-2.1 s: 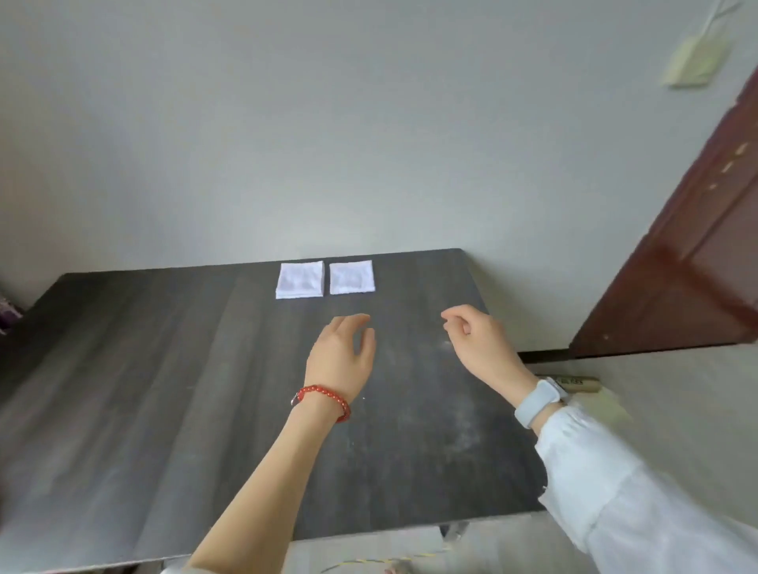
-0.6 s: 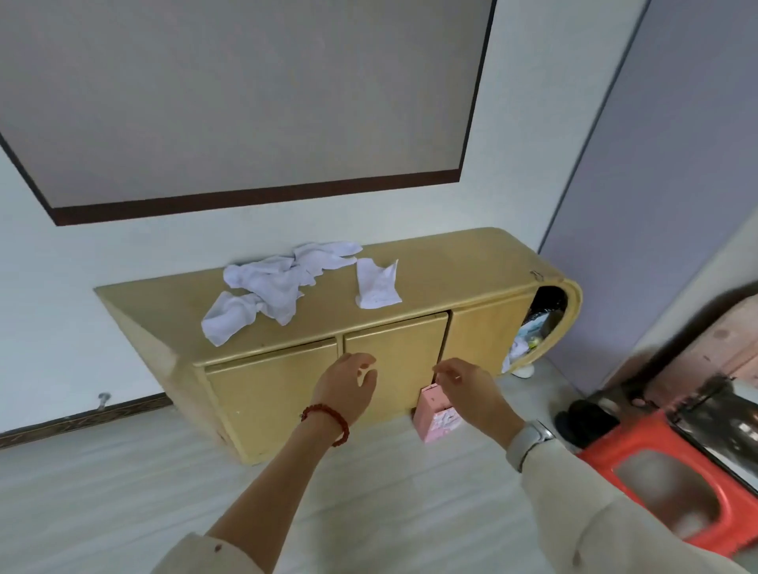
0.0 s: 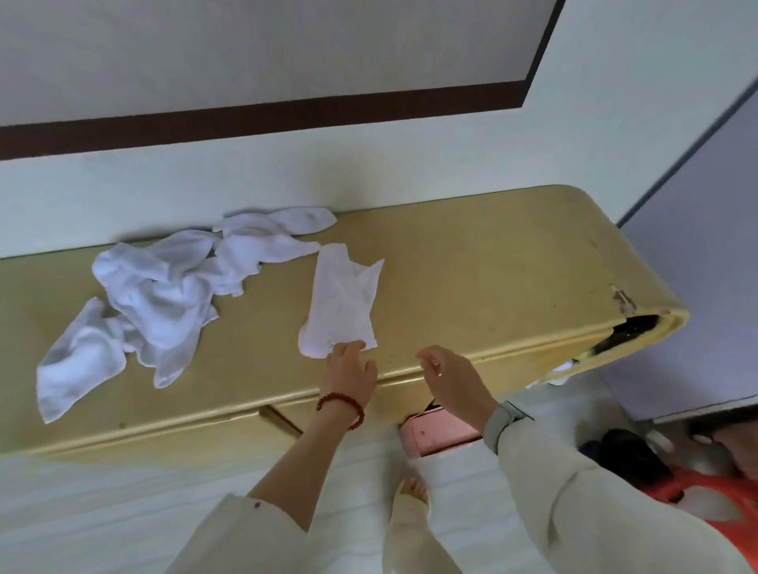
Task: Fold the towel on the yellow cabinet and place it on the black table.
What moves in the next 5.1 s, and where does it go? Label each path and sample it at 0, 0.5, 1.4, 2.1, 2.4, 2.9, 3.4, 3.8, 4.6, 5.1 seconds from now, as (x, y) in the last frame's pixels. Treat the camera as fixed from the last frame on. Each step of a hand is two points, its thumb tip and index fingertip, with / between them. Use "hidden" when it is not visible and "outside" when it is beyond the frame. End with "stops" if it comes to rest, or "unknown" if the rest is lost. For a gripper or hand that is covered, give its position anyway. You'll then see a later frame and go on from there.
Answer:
white square towel: (340, 302) (340, 290) (460, 160) (491, 293) (490, 297) (482, 299) stops
left hand: (368, 358)/(362, 340) (351, 327)/(354, 328) (405, 102)/(415, 99) (446, 311)/(444, 314) (442, 285)/(442, 289) (427, 265)/(433, 266) (423, 267)/(424, 266) (422, 263)/(422, 265) (456, 271)/(456, 271) (452, 265)/(454, 271)
right hand: (427, 358)/(415, 355) (407, 298)/(393, 293) (519, 112)/(514, 121) (560, 318)/(553, 323) (553, 288)/(544, 288) (539, 271)/(531, 271) (536, 275)/(531, 276) (541, 276)/(535, 275) (488, 266)/(484, 275) (487, 270)/(483, 274)

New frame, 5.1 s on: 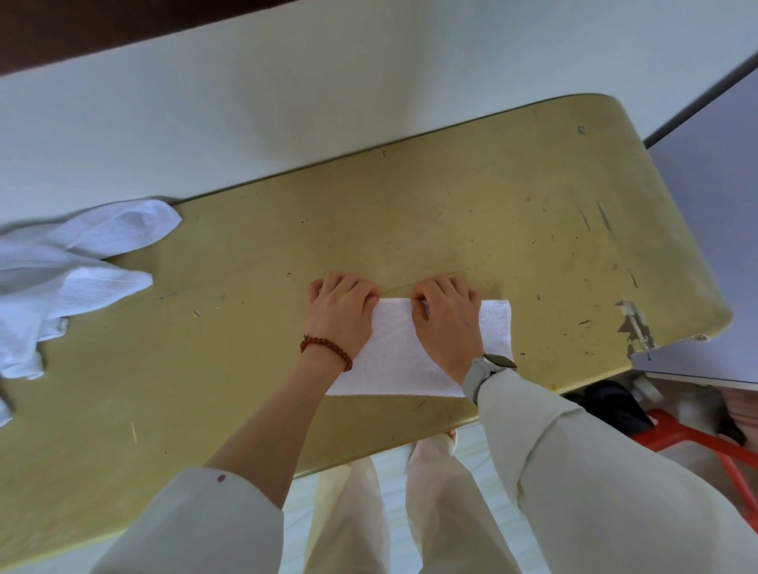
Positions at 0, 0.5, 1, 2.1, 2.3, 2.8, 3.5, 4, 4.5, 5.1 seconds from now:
white square towel: (406, 347) (410, 346) (412, 345) (357, 375) (356, 376) (353, 374) (351, 353) (321, 311) (335, 318) (340, 319)
left hand: (365, 293)/(371, 298) (365, 320)/(373, 297) (377, 344)/(371, 310) (326, 354)/(323, 317) (325, 350)/(320, 309) (325, 345)/(320, 304) (290, 271)/(296, 261) (276, 275)/(277, 276) (297, 357)/(301, 362) (305, 367)/(311, 373)
right hand: (421, 298)/(415, 303) (443, 338)/(440, 308) (448, 345)/(452, 310) (355, 266)/(356, 273) (354, 268)/(357, 269) (361, 274)/(361, 280) (345, 245)/(345, 248) (360, 258)/(356, 251) (392, 353)/(385, 346) (408, 361)/(394, 349)

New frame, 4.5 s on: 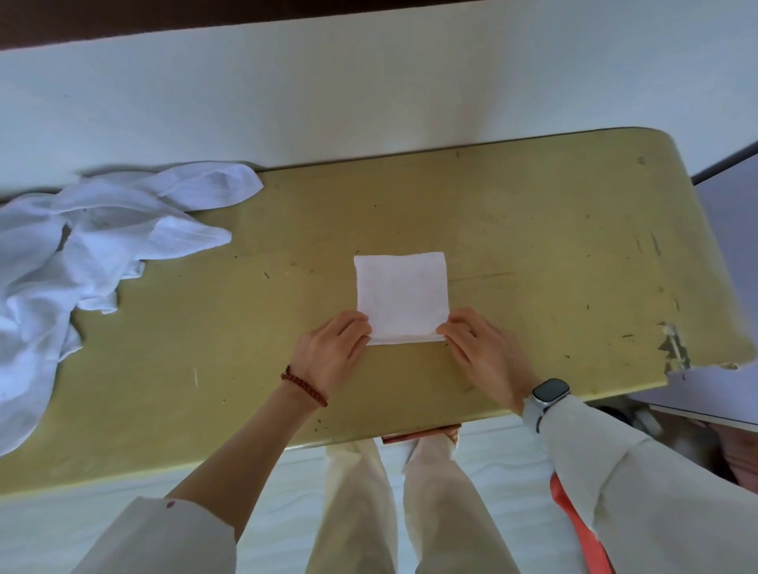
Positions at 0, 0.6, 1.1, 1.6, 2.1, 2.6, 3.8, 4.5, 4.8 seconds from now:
white square towel: (403, 297) (404, 299) (403, 298) (403, 298) (399, 300) (403, 299) (277, 418) hidden hidden
left hand: (365, 326)/(364, 333) (368, 338)/(371, 345) (369, 347)/(375, 348) (368, 347)/(374, 347) (370, 298)/(359, 260) (371, 283)/(375, 247) (240, 450)/(223, 436) unknown
right hand: (451, 337)/(444, 330) (459, 348)/(450, 334) (433, 318)/(418, 298) (387, 303)/(383, 268) (389, 303)/(395, 267) (427, 309)/(414, 287) (304, 383)/(309, 381) unknown

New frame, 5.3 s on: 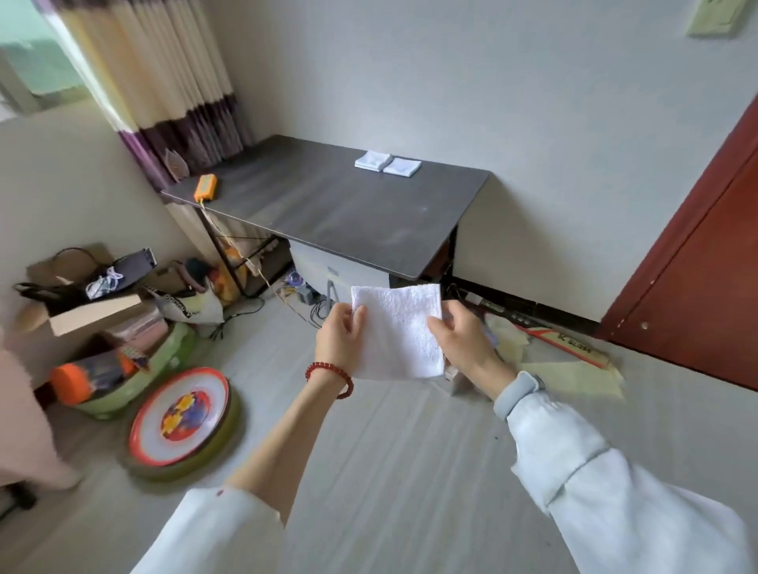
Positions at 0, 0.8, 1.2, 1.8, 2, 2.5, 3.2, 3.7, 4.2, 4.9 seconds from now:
white square towel: (398, 331) (354, 175) (387, 155) (404, 164) (404, 167) (404, 168) (404, 168) hidden hidden hidden
left hand: (358, 305)/(358, 317) (340, 166)/(343, 167) (375, 146)/(377, 149) (393, 154)/(396, 157) (391, 159)/(390, 164) (398, 163)/(399, 156) (428, 141)/(434, 138) (600, 303)/(621, 310) outside unknown
right hand: (430, 317)/(427, 316) (371, 170)/(366, 170) (400, 150)/(397, 151) (415, 158)/(416, 162) (417, 162)/(417, 166) (407, 167)/(415, 160) (452, 145)/(455, 144) (608, 371)/(618, 372) unknown

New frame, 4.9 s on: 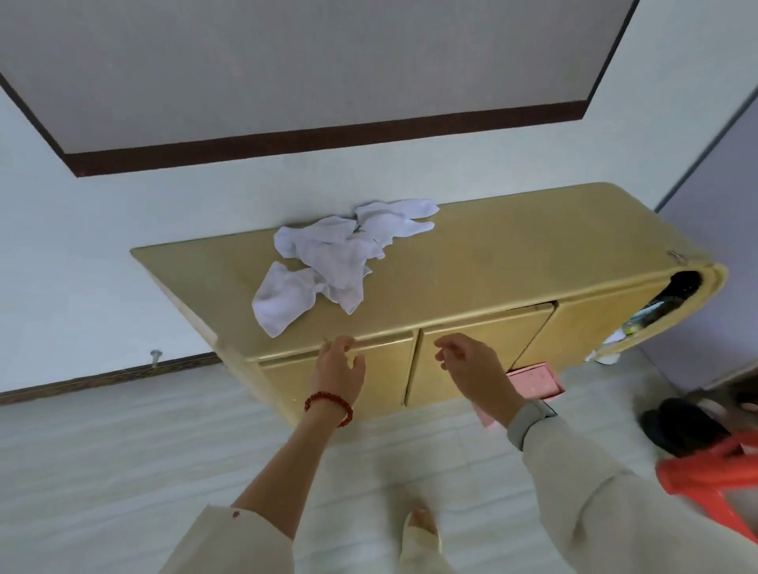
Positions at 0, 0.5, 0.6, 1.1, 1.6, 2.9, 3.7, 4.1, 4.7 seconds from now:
white terry towel: (340, 267) (340, 267) (341, 261) (401, 188) (591, 141) (569, 242) (563, 252) stops
left hand: (359, 354)/(354, 341) (354, 309)/(354, 303) (351, 294)/(355, 300) (415, 109)/(424, 103) (591, 57)/(589, 59) (531, 212)/(531, 217) (529, 216)/(528, 215) (529, 215)/(532, 217) (529, 220)/(533, 222)
right hand: (448, 349)/(434, 345) (419, 289)/(411, 289) (415, 277)/(406, 276) (412, 147)/(412, 122) (649, 137)/(656, 143) (628, 244)/(621, 249) stops

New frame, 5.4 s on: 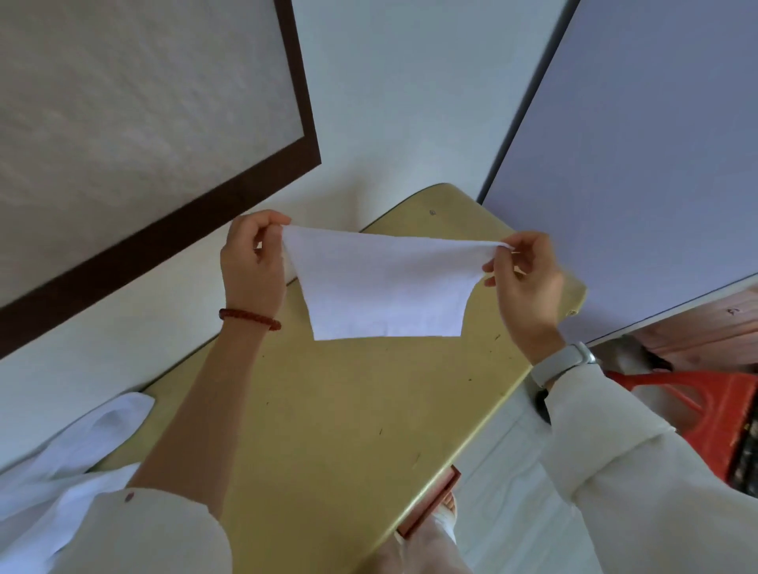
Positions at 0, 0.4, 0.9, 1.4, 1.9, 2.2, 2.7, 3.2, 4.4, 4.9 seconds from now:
white terry towel: (385, 282) (384, 336) (382, 343) (384, 334) (384, 335) (384, 334) (385, 335) (386, 334) (393, 339) (371, 351)
left hand: (268, 225)/(287, 218) (294, 354)/(309, 358) (299, 321)/(311, 320) (307, 305)/(316, 301) (310, 304)/(314, 300) (351, 303)/(355, 303) (352, 297)/(357, 300) (360, 291)/(365, 299) (367, 357)/(368, 345) (368, 424)/(372, 412)
right hand: (505, 247)/(506, 243) (477, 372)/(474, 372) (454, 322)/(452, 320) (452, 295)/(447, 294) (451, 297)/(450, 295) (411, 296)/(408, 295) (402, 297)/(400, 301) (402, 293)/(399, 298) (443, 334)/(442, 324) (429, 408)/(422, 400)

